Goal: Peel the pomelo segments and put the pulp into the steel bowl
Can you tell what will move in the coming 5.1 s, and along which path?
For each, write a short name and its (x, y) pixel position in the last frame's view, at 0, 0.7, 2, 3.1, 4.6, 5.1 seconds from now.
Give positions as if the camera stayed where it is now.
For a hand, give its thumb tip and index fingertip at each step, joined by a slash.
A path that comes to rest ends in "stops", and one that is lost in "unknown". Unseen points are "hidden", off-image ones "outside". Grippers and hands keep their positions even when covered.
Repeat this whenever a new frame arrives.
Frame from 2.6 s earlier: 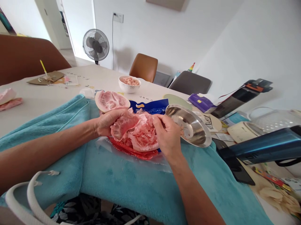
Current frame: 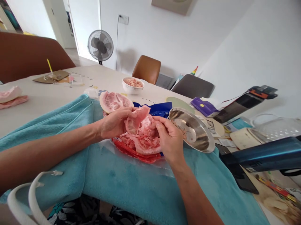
pink pomelo segment: (137, 119) (142, 120) (142, 122) (144, 124) (135, 123) (136, 124)
left hand: (139, 116)/(144, 112) (143, 127)/(145, 112) (146, 133)/(140, 135) (147, 131)/(145, 135) (140, 116)/(138, 122) (140, 118)/(141, 121)
right hand: (155, 121)/(150, 119) (150, 122)/(149, 119) (151, 125)/(145, 125) (150, 128)/(147, 134) (135, 131)/(132, 126) (137, 130)/(137, 132)

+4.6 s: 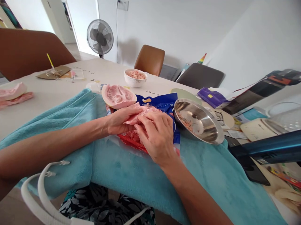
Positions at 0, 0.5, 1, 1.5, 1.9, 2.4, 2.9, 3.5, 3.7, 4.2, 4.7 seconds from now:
pink pomelo segment: (139, 116) (140, 116) (142, 113) (140, 113) (139, 120) (137, 117) (139, 114) (140, 113) (135, 111) (137, 111) (134, 109)
left hand: (143, 108)/(142, 114) (144, 110)/(145, 113) (144, 106)/(140, 107) (146, 109)/(140, 109) (144, 114)/(143, 114) (138, 117)/(142, 111) (150, 120)/(147, 114) (145, 126)/(143, 120) (138, 121)/(142, 115) (139, 119)/(145, 107) (135, 116)/(143, 103)
right hand: (139, 123)/(136, 118) (141, 122)/(141, 124) (146, 120)/(142, 120) (151, 121)/(145, 125) (143, 126)/(143, 130) (143, 124)/(142, 127) (141, 125)/(145, 128) (150, 118)/(149, 127) (156, 115)/(157, 123) (161, 114)/(163, 121) (158, 116)/(162, 121)

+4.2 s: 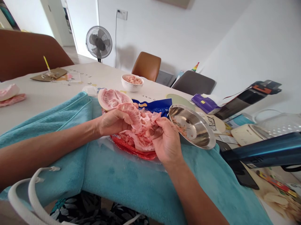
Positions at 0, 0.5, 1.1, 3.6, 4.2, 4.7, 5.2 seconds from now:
pink pomelo segment: (132, 116) (129, 113) (129, 115) (136, 116) (139, 118) (136, 118) (135, 111)
left hand: (133, 123)/(140, 111) (130, 120)/(138, 108) (130, 124)/(138, 109) (140, 137)/(145, 128) (137, 136)/(142, 129) (134, 135)/(138, 125) unknown
right hand: (155, 119)/(157, 125) (153, 121)/(156, 126) (141, 127)/(136, 127) (135, 121)/(133, 127) (139, 121)/(135, 131) (136, 121)/(137, 121) (135, 113)/(133, 121)

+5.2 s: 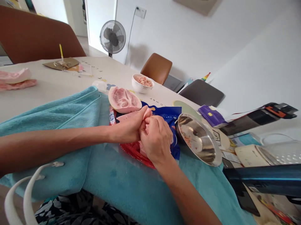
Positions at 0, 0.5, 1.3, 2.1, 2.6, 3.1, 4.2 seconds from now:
pink pomelo segment: (146, 116) (148, 118) (139, 115) (145, 114) (147, 114) (143, 112) (145, 114)
right hand: (146, 118)/(143, 126) (155, 124)/(156, 127) (182, 112)/(180, 115) (149, 118)/(149, 121) (148, 119)/(149, 123) (158, 114)/(157, 120) (146, 129)/(149, 137)

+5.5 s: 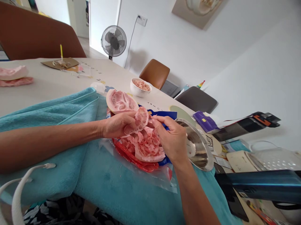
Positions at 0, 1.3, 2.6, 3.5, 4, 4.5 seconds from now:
pink pomelo segment: (139, 120) (145, 123) (146, 122) (140, 123) (141, 118) (143, 118)
left hand: (136, 130)/(148, 122) (147, 125)/(155, 120) unknown
right hand: (155, 119)/(149, 121) (153, 122)/(154, 127) (152, 125)/(152, 127) (160, 123)/(155, 121) (145, 121)/(145, 123) (148, 123)/(145, 124)

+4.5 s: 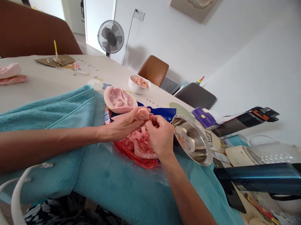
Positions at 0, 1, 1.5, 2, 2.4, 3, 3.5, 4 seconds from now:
pink pomelo segment: (142, 115) (134, 114) (141, 115) (142, 114) (144, 117) stops
left hand: (149, 122)/(151, 119) (136, 119)/(145, 112) (140, 116)/(144, 108) (143, 112)/(148, 104) (145, 114)/(150, 107) (146, 116)/(153, 108) (145, 117)/(150, 109) (146, 119)/(152, 110)
right hand: (147, 119)/(144, 121) (153, 117)/(151, 124) (145, 122)/(141, 119) (147, 118)/(144, 119) (147, 119)/(144, 121) (149, 118)/(146, 124) (146, 122)/(146, 127) (149, 122)/(147, 127)

